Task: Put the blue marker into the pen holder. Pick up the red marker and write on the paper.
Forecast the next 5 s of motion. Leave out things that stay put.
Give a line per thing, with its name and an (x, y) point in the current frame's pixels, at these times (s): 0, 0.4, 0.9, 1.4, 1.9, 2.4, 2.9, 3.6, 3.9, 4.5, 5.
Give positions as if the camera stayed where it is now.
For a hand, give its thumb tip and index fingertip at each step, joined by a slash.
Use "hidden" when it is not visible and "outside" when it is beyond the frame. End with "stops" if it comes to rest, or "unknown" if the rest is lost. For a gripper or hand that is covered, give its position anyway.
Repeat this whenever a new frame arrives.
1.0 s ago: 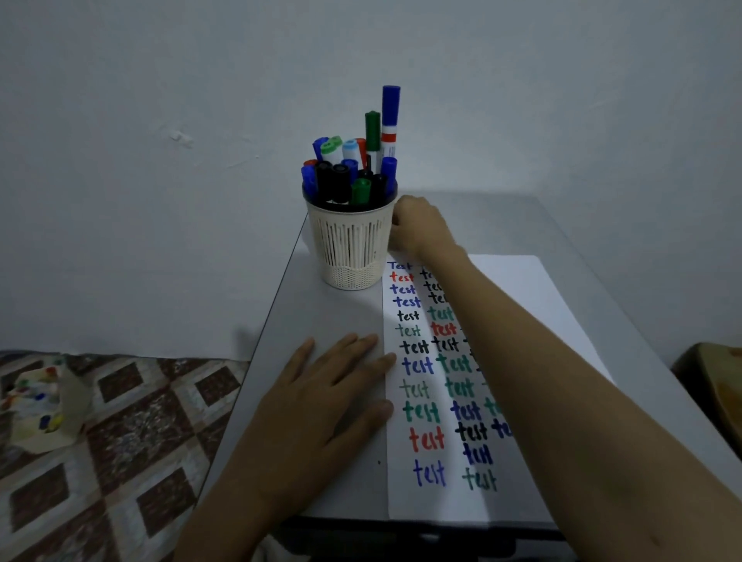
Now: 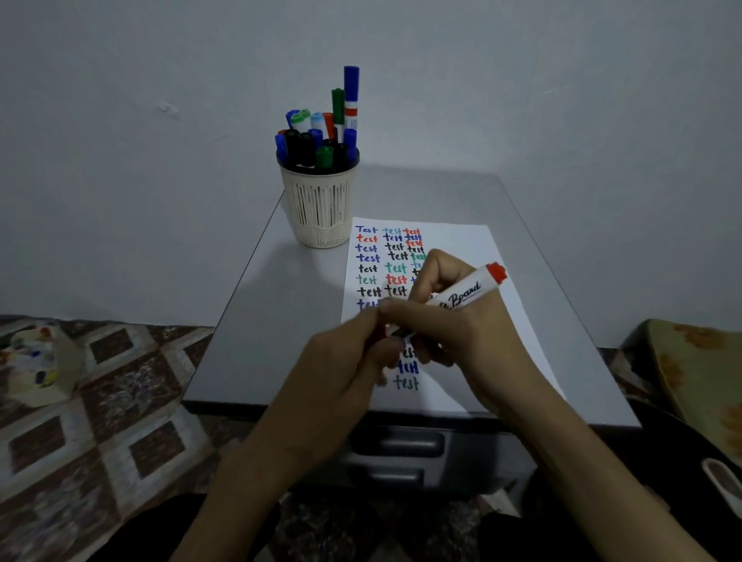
red whiteboard marker: (452, 299) (477, 330) (492, 328) (491, 305) (482, 318) (484, 316) (488, 315) (500, 313) (500, 313) (512, 313) (454, 323)
red marker cap: hidden hidden (404, 390) (343, 332) (341, 336) (342, 336) (342, 336) (342, 336) (341, 337) (336, 329) (355, 326)
left hand: (406, 335)/(414, 331) (431, 366)/(443, 380) (463, 372)/(457, 375) (347, 341)/(354, 316) (348, 340)/(355, 323) (348, 340)/(355, 323) (347, 339)/(355, 323) (346, 340)/(355, 323) (347, 340)/(355, 323) (352, 332)/(354, 303) (380, 335)/(375, 307)
right hand: (387, 307)/(416, 311) (411, 340)/(458, 345) (435, 335)/(459, 335) (429, 308)/(464, 318) (426, 331)/(457, 336) (422, 331)/(453, 335) (427, 334)/(457, 335) (439, 332)/(460, 333) (440, 325)/(471, 329) (458, 286)/(480, 297) (452, 289)/(450, 310)

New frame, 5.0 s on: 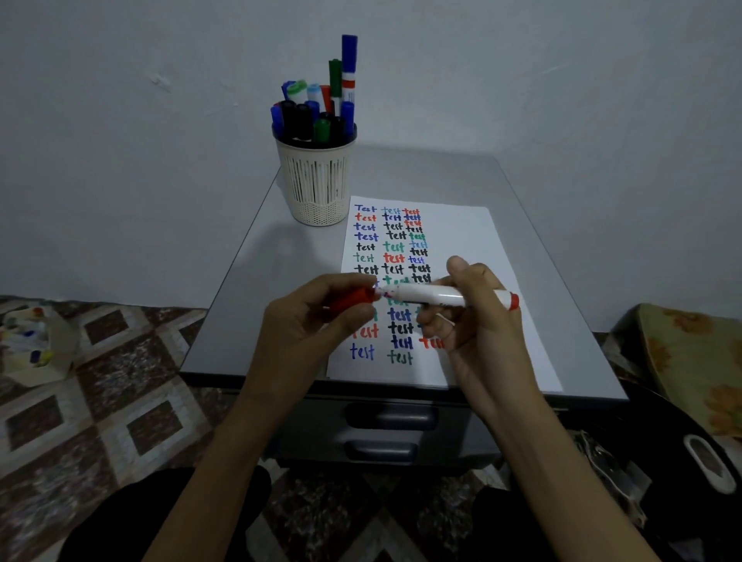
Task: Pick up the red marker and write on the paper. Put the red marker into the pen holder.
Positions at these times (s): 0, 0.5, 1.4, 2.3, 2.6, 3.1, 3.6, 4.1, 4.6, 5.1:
red whiteboard marker: (450, 297) (428, 305) (424, 322) (427, 230) (424, 67) (344, 76) (333, 89) (333, 79) stops
red marker cap: (352, 299) (354, 309) (377, 313) (413, 179) (467, 12) (349, 26) (329, 47) (327, 42) stops
paper with colored test words: (431, 283) (431, 283) (431, 283) (431, 283) (431, 283) (431, 283) (431, 283) (425, 286) (426, 253) (430, 255)
white pen holder with markers: (317, 181) (317, 181) (317, 181) (317, 181) (317, 181) (317, 181) (317, 181) (320, 175) (323, 161) (323, 157)
left hand: (377, 308)/(373, 281) (378, 318)/(382, 291) (384, 340)/(377, 283) (341, 323)/(335, 270) (343, 320)/(334, 269) (345, 316)/(335, 274) (337, 239)/(279, 186) (347, 172)/(286, 121) (351, 176)/(275, 132) (369, 335)/(351, 269)
right hand: (449, 263)/(446, 284) (422, 278)/(429, 298) (344, 305)/(405, 341) (407, 192)/(410, 201) (445, 36)/(465, 19) (341, 33)/(350, 4) (326, 45)/(319, 22) (397, 267)/(419, 225) (405, 237)/(433, 192) (499, 357)/(500, 285)

